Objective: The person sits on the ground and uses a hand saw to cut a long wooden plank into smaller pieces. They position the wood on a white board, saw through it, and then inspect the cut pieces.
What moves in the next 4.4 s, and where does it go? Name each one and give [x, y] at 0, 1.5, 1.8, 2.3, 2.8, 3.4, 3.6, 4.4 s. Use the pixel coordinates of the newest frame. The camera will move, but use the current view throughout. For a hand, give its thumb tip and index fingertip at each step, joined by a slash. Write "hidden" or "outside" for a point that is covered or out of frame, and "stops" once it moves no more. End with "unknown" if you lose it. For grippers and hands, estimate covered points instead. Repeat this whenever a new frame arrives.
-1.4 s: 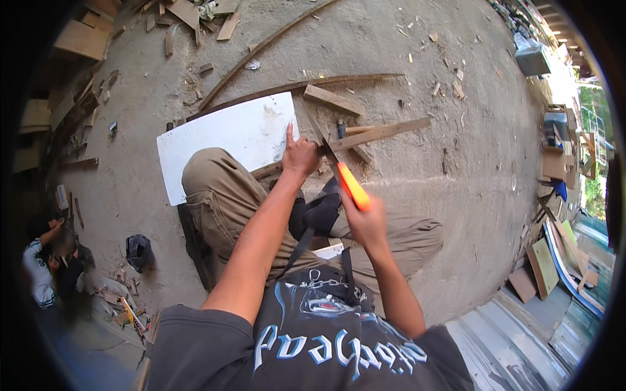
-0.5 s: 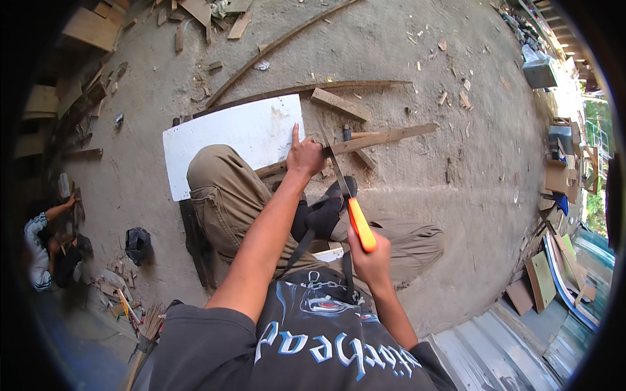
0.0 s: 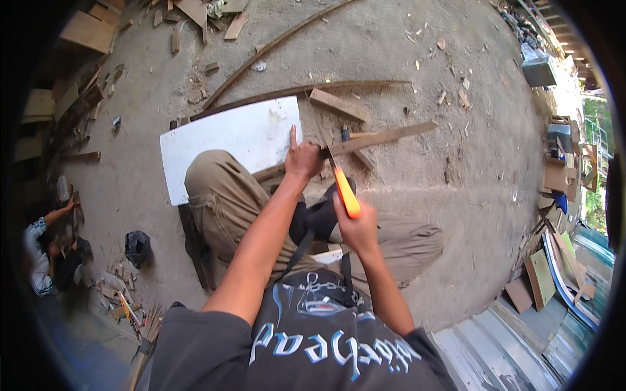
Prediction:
hand saw with orange handle: [334, 164] [337, 172] [341, 178] [329, 143] [334, 148] [329, 146] [340, 181] [353, 218]
right hand: [336, 198]/[341, 204] [343, 208]/[346, 215] [347, 218]/[352, 230] [329, 168]/[337, 173] [336, 169]/[343, 178] [329, 176]/[335, 185] [345, 214]/[350, 219] [364, 260]/[367, 256]

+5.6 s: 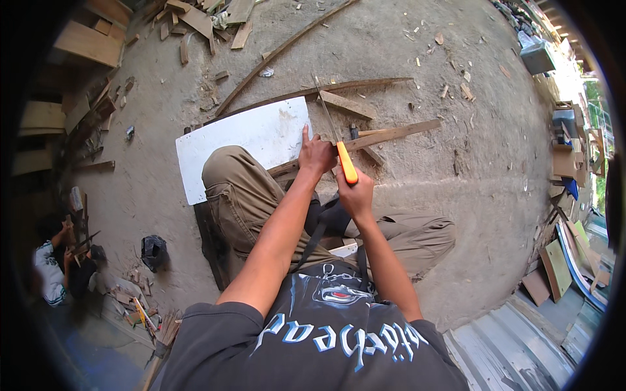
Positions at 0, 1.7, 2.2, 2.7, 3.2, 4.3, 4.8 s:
hand saw with orange handle: [338, 142] [397, 171] [369, 186] [352, 204] [349, 202] [335, 164] [341, 163]
long wooden plank: [331, 151] [336, 147] [331, 158] [333, 165] [318, 164] [305, 151] [304, 155]
left hand: [331, 155]/[327, 156] [345, 148]/[333, 143] [326, 138]/[318, 144] [324, 145]/[319, 149] [305, 141]/[299, 140] [291, 136]/[277, 121] [281, 133]/[252, 128]
right hand: [339, 169]/[344, 175] [387, 209]/[384, 213] [363, 229]/[363, 231] [352, 246]/[355, 245] [352, 244]/[357, 244] [329, 202]/[340, 212] [344, 205]/[356, 213]

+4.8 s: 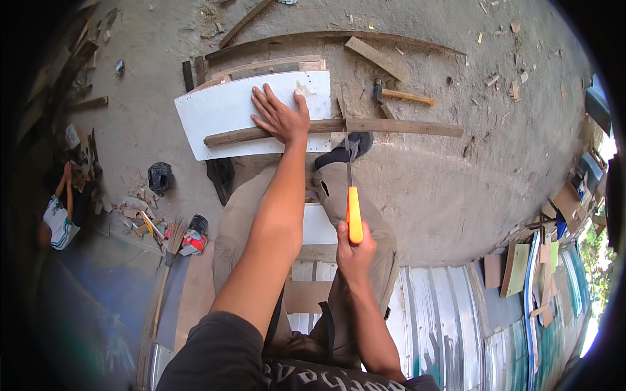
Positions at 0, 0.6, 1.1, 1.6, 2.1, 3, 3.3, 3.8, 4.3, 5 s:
hand saw with orange handle: [350, 176] [353, 194] [349, 147] [353, 127] [351, 124] [352, 135] [345, 191] [350, 179] [349, 198] [351, 140]
right hand: [339, 225]/[347, 232] [346, 248]/[356, 251] [343, 183]/[347, 190] [349, 158]/[353, 169] [346, 151]/[347, 160] [353, 169]/[352, 176] [335, 237]/[336, 239] [348, 221]/[345, 233] [341, 246]/[339, 263] [342, 175]/[343, 191]

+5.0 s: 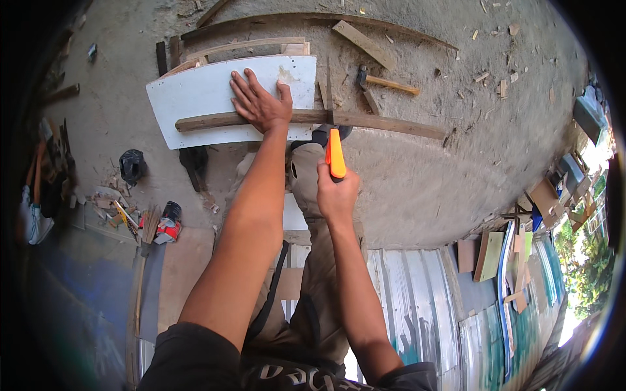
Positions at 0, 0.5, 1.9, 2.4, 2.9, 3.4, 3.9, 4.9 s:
hand saw with orange handle: [333, 127] [331, 116] [329, 156] [332, 172] [330, 161] [332, 184] [329, 193] [333, 107]
long wooden plank: [302, 116] [300, 113] [296, 115] [297, 114] [297, 116] [298, 118] [298, 119] [297, 92]
right hand: [323, 164]/[324, 180] [318, 148]/[321, 164] [321, 202]/[323, 213] [326, 213]/[328, 227] [322, 208]/[325, 223] [325, 233]/[327, 245] [319, 250]/[320, 263] [322, 150]/[323, 161]

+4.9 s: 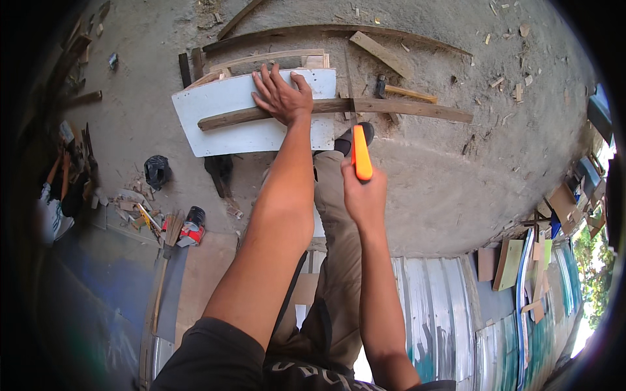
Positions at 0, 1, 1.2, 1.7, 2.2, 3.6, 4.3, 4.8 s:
hand saw with orange handle: [355, 122] [356, 94] [350, 179] [350, 177] [362, 160] [338, 99] [342, 108] [330, 101]
right hand: [345, 163]/[345, 174] [344, 138]/[346, 151] [334, 236]/[336, 247] [328, 234]/[331, 243] [339, 215]/[344, 227] [349, 148]/[350, 162] [346, 162]/[348, 173] [345, 157]/[344, 173]

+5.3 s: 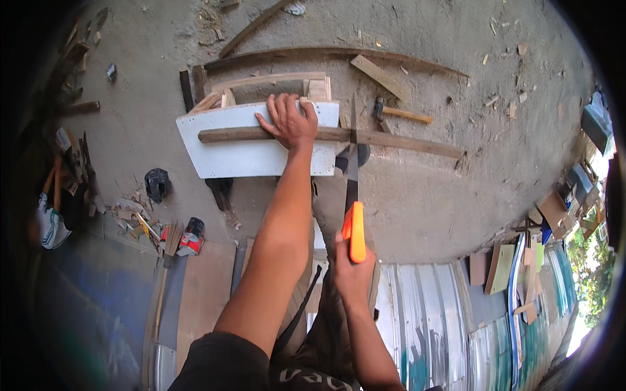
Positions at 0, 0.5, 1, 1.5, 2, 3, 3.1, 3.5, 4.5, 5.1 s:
hand saw with orange handle: [352, 191] [356, 170] [369, 168] [433, 163] [434, 180] stops
long wooden plank: [323, 134] [323, 134] [276, 132] [285, 131] [298, 116] [283, 232] [281, 229] [262, 252] [261, 283] [247, 257]
short wooden plank piece: hidden hidden [406, 117] [406, 117] [400, 120] [297, 236] [296, 233] [277, 243] [279, 271] [289, 260]
left hand: [300, 103]/[295, 98] [302, 103]/[297, 98] [305, 101]/[298, 97] [318, 137]/[319, 117] [336, 122]/[338, 105] [242, 287]/[266, 253] [240, 281]/[264, 247] [243, 289]/[249, 259] [257, 303]/[258, 275] [231, 279]/[230, 245]
right hand: [339, 235]/[340, 250] [341, 218]/[343, 232] [358, 204]/[359, 212] [406, 167]/[414, 171] [399, 119]/[410, 112] [295, 266]/[296, 240] [293, 263]/[295, 237] [281, 260]/[278, 237] [288, 261]/[288, 259] [291, 251]/[300, 246]

